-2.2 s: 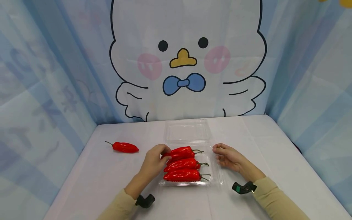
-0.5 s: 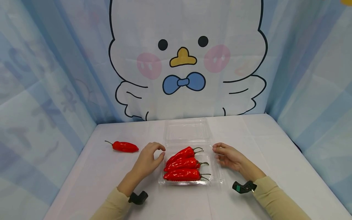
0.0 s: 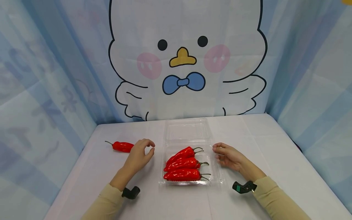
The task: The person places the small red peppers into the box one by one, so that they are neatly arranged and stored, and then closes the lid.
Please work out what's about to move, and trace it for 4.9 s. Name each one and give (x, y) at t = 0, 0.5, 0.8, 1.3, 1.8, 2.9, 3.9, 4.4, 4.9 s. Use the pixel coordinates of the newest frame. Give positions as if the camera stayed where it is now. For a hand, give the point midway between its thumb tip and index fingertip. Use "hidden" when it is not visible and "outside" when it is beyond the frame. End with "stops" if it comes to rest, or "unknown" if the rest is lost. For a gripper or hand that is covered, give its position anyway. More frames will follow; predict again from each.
small red pepper: (125, 147) (125, 147) (125, 147) (125, 147) (123, 147) (120, 147) (126, 147) (132, 146) (144, 145)
left hand: (156, 148) (147, 145) (138, 142) (127, 141) (127, 143) (124, 146) (132, 145) (137, 145) (148, 144)

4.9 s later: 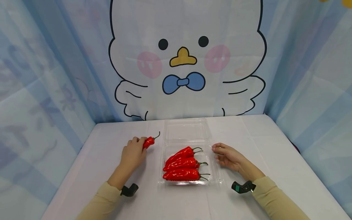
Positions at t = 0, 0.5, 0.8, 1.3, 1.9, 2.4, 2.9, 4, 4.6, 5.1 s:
small red pepper: (143, 145) (152, 143) (160, 142) (174, 143) (183, 146) (183, 146) (177, 145) stops
clear plastic hinged box: (189, 161) (189, 161) (189, 161) (189, 161) (189, 161) (189, 161) (189, 161) (184, 154) (184, 155) (187, 160)
left hand: (147, 144) (156, 142) (163, 141) (175, 144) (181, 149) (180, 149) (165, 139) (164, 134) (160, 134) (162, 141)

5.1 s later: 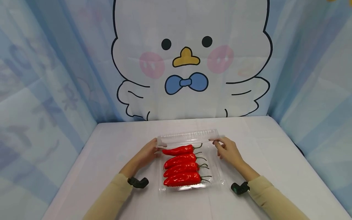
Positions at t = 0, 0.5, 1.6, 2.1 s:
left hand: (164, 142) (162, 154) (163, 176) unknown
right hand: (213, 141) (214, 148) (219, 176) unknown

